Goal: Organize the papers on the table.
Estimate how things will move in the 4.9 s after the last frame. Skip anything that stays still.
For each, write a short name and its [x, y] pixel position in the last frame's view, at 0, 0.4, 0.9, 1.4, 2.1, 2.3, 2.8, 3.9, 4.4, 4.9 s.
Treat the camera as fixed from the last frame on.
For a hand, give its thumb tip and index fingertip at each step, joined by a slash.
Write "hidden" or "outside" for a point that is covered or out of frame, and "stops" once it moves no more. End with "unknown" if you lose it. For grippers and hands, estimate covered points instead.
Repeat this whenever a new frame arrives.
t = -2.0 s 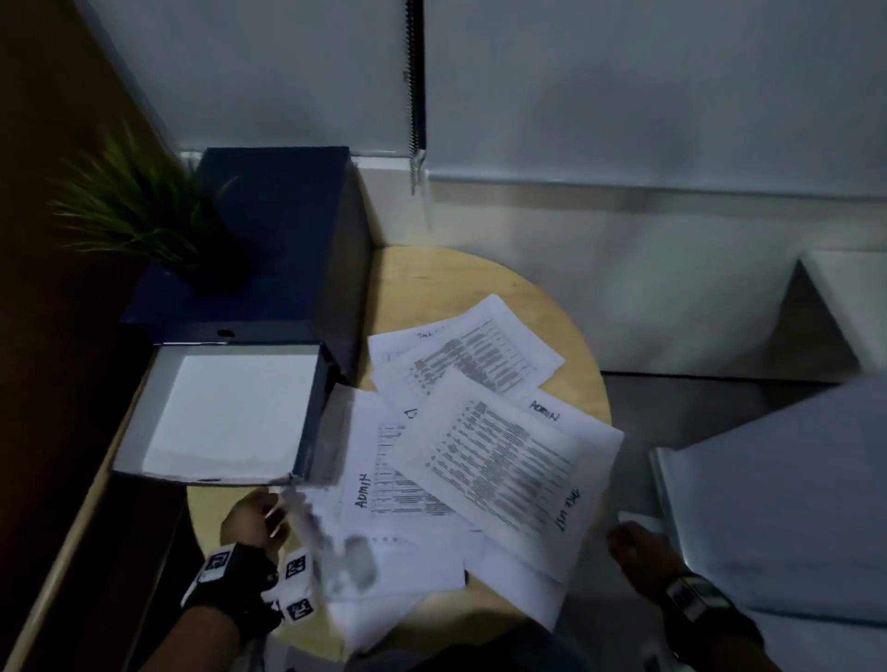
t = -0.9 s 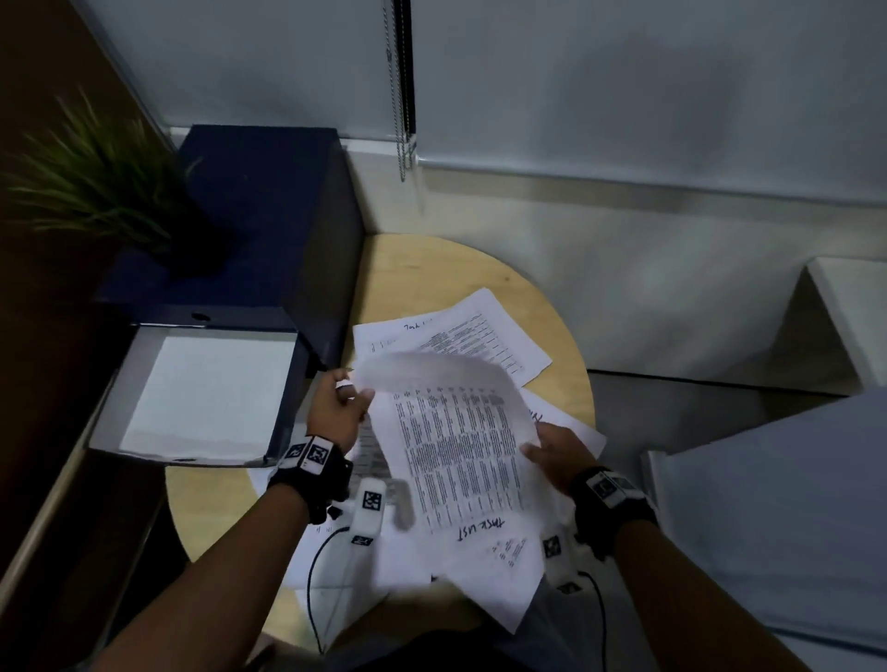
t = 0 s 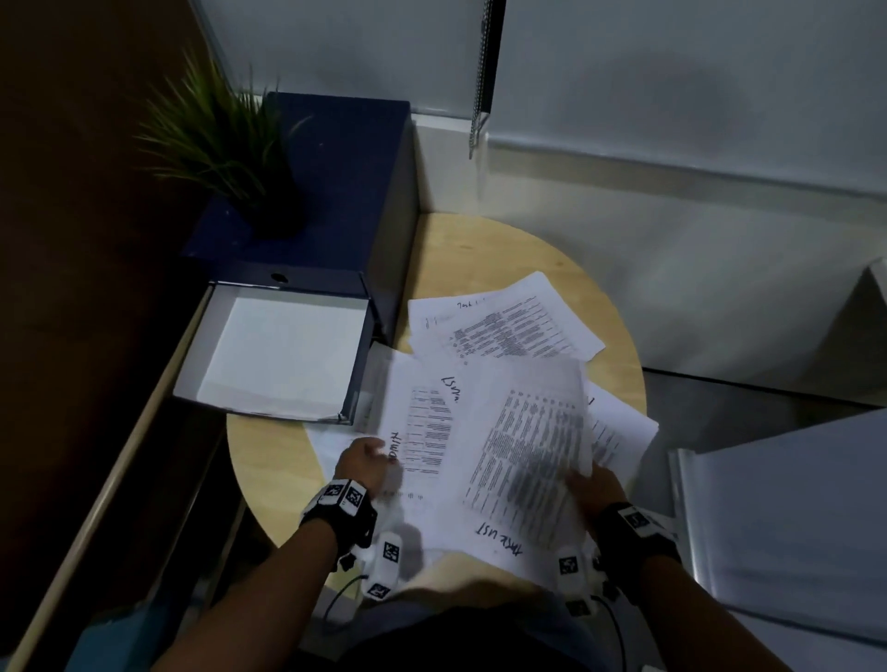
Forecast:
printed sheets headed TASK LIST: [516, 464] [515, 471] [516, 476] [516, 473] [526, 510] [582, 448] [553, 482] hidden hidden hidden
printed sheets headed ADMIN: [423, 432] [418, 438] [418, 435] [424, 391] [493, 394] [497, 446] [461, 445] [545, 453] [551, 451] [550, 465]
printed sheets headed TASKLIST: [510, 333] [510, 333] [510, 333] [510, 333] [510, 333] [510, 333] [510, 333] [532, 327] [479, 344] [442, 383]
printed sheets headed Task List: [441, 310] [441, 310] [441, 310] [441, 310] [441, 310] [441, 310] [441, 310] [441, 310] [434, 309] [484, 312]
left hand: [383, 456]/[387, 444] [380, 465]/[375, 458] [367, 473]/[374, 459] [353, 357]/[362, 332] [448, 298]/[445, 295] [457, 334]/[446, 321] [409, 433]/[407, 424] [465, 397]/[460, 399] [424, 420]/[420, 428] [381, 424]/[367, 438]
right hand: [565, 473]/[566, 478] [551, 489]/[563, 480] [548, 494]/[561, 489] [556, 489]/[564, 484] [559, 487]/[562, 479] [561, 486]/[562, 485] [573, 495]/[578, 489] [591, 472]/[604, 468] [598, 474]/[612, 479] [581, 484]/[592, 484]

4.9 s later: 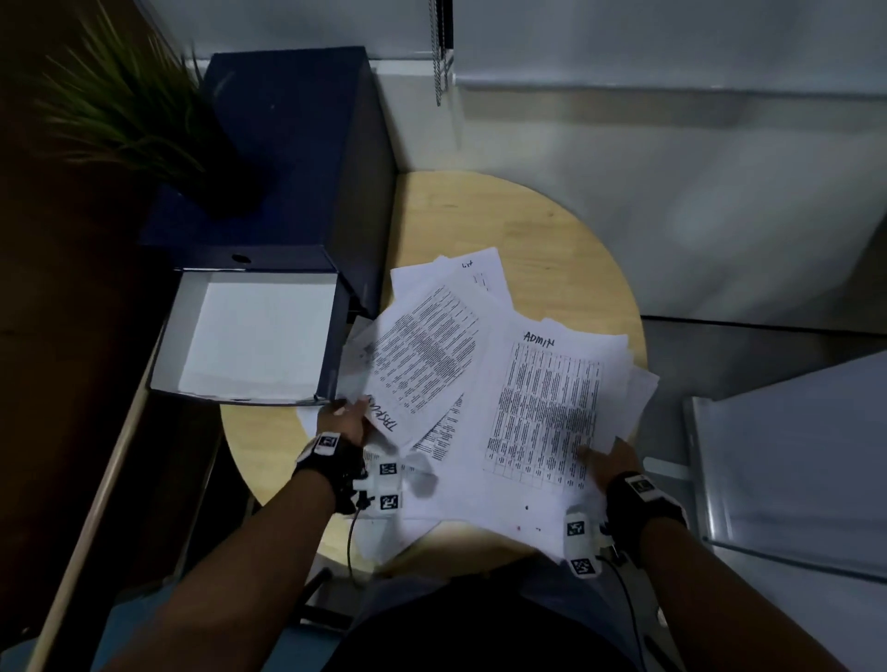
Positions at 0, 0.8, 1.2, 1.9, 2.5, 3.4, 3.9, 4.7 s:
printed sheets headed TASKLIST: [423, 353] [416, 394] [403, 394] [419, 283] [490, 423] [423, 436] [431, 434] [420, 439]
printed sheets headed ADMIN: [638, 395] [638, 395] [638, 395] [638, 395] [638, 395] [567, 426] [567, 428] [598, 403]
printed sheets headed Task List: [464, 274] [445, 298] stops
left hand: [369, 398]/[359, 413] [362, 435]/[346, 398] [389, 416]/[368, 411] [363, 319]/[363, 308] [423, 433]/[425, 400] [396, 434]/[388, 436] [397, 438]/[385, 434] [389, 438]/[383, 437]
right hand: [575, 445]/[588, 443] [587, 464]/[601, 456] [570, 452]/[573, 444] [571, 459]/[577, 441] [572, 406]/[574, 427] [572, 446]/[595, 432] [572, 448]/[608, 457] [648, 423]/[647, 414]

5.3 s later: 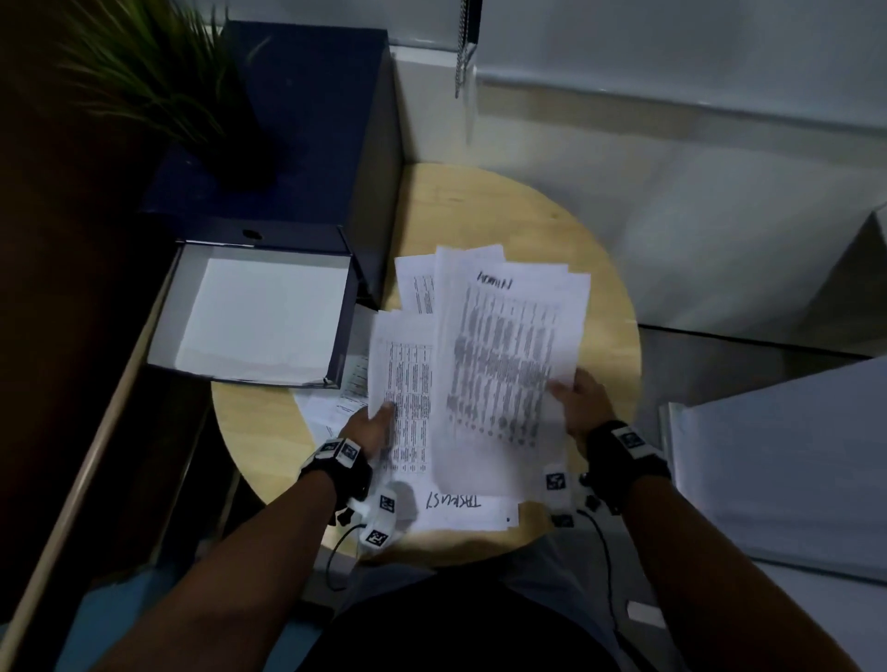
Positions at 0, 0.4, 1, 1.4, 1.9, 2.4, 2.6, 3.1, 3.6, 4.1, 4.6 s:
printed sheets headed ADMIN: [504, 374] [455, 417] [488, 375] [527, 344] [519, 403] [523, 418] [523, 419] [520, 422] [516, 479] hidden hidden
printed sheets headed TASKLIST: [358, 374] [358, 374] [358, 374] [358, 374] [410, 394] [411, 394] [427, 393] [463, 330] [513, 295] [532, 426] [534, 424]
left hand: [394, 398]/[389, 414] [407, 427]/[393, 412] [417, 394]/[422, 366] [439, 387]/[439, 369] [396, 423]/[394, 411] [379, 427]/[357, 414] [385, 411]/[366, 381] [379, 317]/[379, 297] [409, 262]/[395, 240] [470, 441]/[438, 422] [450, 407]/[454, 395]
right hand: [547, 383]/[548, 370] [514, 437]/[513, 420] [520, 399]/[531, 382] [537, 400]/[542, 385] [556, 436]/[560, 436] [560, 452]/[574, 449] [560, 452]/[572, 447] [556, 452]/[571, 445] [558, 456]/[569, 457] [552, 449]/[551, 446] [556, 435]/[554, 444]

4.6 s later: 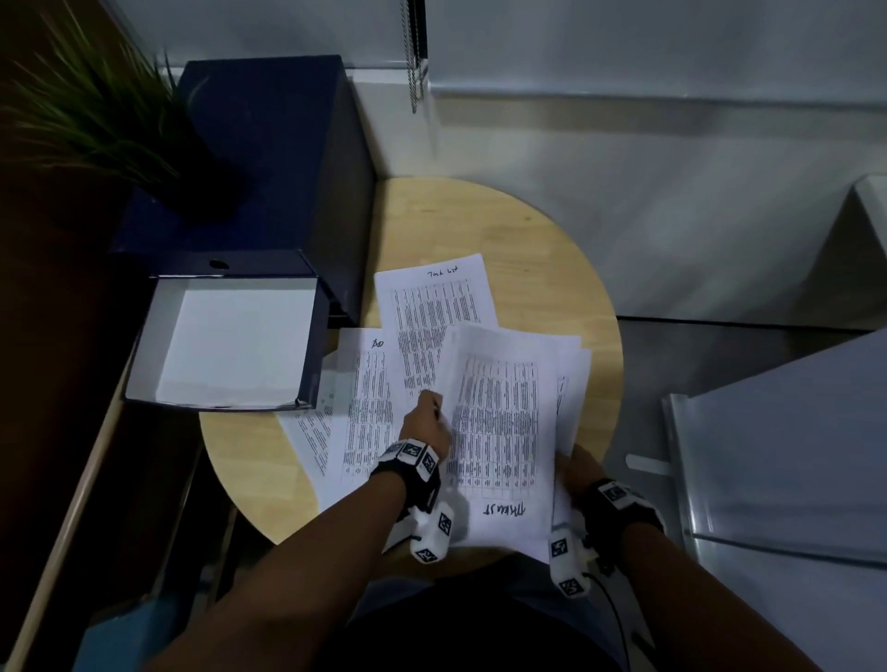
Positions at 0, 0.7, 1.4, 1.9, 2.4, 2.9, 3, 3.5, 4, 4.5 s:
printed sheets headed Task List: [432, 319] [436, 322] [438, 273] [490, 420] [504, 435] [507, 437] [507, 437] [497, 434] [493, 437] hidden
printed sheets headed Admin: [367, 409] [367, 409] [367, 409] [367, 409] [367, 409] [386, 420] [389, 420] [364, 431] [326, 405] [435, 441]
left hand: [433, 418]/[436, 406] [394, 407]/[394, 406] [350, 333]/[355, 327] [414, 441]/[395, 448] [440, 453]/[433, 442] [381, 434]/[382, 428] [359, 437]/[342, 423] [341, 422]/[348, 417] [331, 374]/[330, 367] [410, 420]/[399, 424]
right hand: [541, 439]/[542, 448] [544, 467]/[549, 456] [550, 468]/[558, 461] [561, 444]/[563, 452] [547, 464]/[554, 457] [549, 464]/[558, 457] [549, 464]/[558, 457] [541, 465]/[546, 451] [538, 463]/[553, 452] [538, 447]/[553, 446]

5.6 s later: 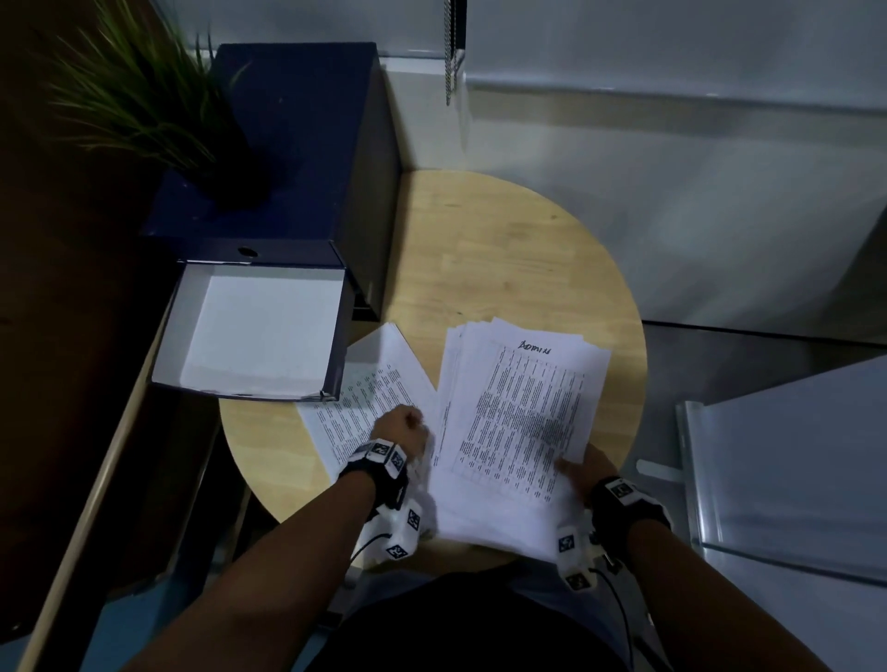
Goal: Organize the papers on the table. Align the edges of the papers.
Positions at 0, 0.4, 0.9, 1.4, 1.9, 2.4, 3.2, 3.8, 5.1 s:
printed sheets headed Admin: [520, 430] [518, 428] [519, 431] [499, 440] hidden hidden hidden hidden hidden
stack of printed sheets headed Admin: [371, 409] [384, 420] [411, 394] [418, 296] [473, 433] [487, 439] [488, 460] [465, 386] [443, 427]
left hand: [414, 425]/[420, 423] [364, 453]/[352, 427] [401, 420]/[405, 358] [375, 307]/[384, 281] [423, 416]/[413, 404] [422, 435]/[422, 392] [437, 433]/[420, 436] [418, 323]/[409, 298] [412, 361]/[408, 297]
right hand: [551, 457]/[562, 448] [553, 457]/[565, 449] [554, 457]/[570, 447] [545, 461]/[557, 446] [564, 432]/[566, 451] [548, 442]/[553, 449] [520, 446]/[544, 418] [545, 369]/[552, 348] [540, 380]/[552, 331]

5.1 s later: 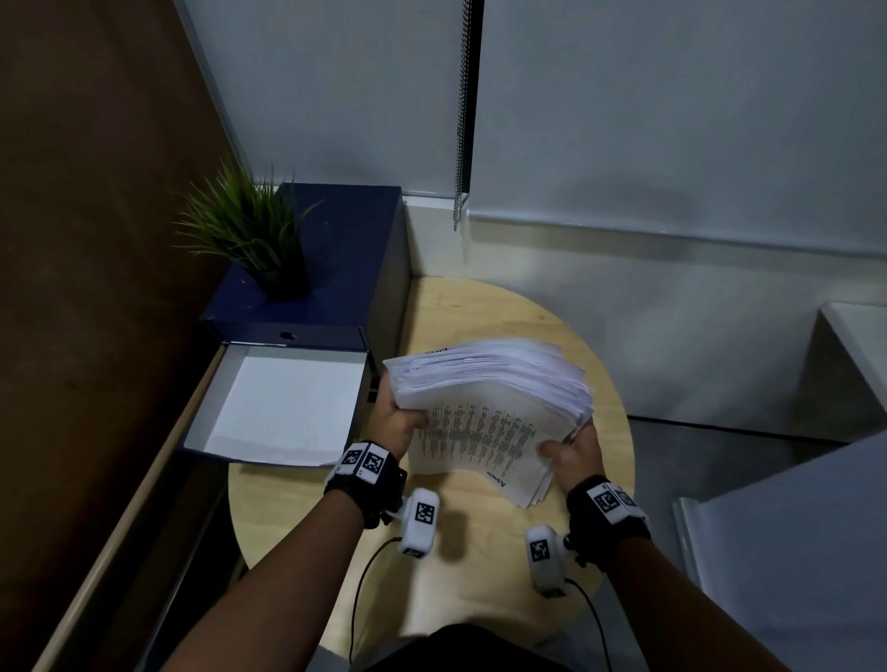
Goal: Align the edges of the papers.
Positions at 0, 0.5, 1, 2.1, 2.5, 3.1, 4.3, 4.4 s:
stack of printed sheets headed Admin: [488, 416] [490, 415] [487, 416] [497, 415] [502, 453] [504, 448] [505, 442] [510, 443]
left hand: [427, 428]/[424, 375] [431, 427]/[422, 370] [444, 403]/[417, 364] [409, 394]/[405, 385] [413, 482]/[416, 447] [420, 459]/[416, 428] [417, 438]/[421, 425] [416, 426]/[431, 408]
right hand: [537, 449]/[546, 408] [539, 453]/[549, 409] [527, 435]/[537, 413] [573, 423]/[572, 404] [579, 475]/[583, 469] [582, 474]/[587, 455] [604, 430]/[607, 431] [594, 414]/[633, 394]

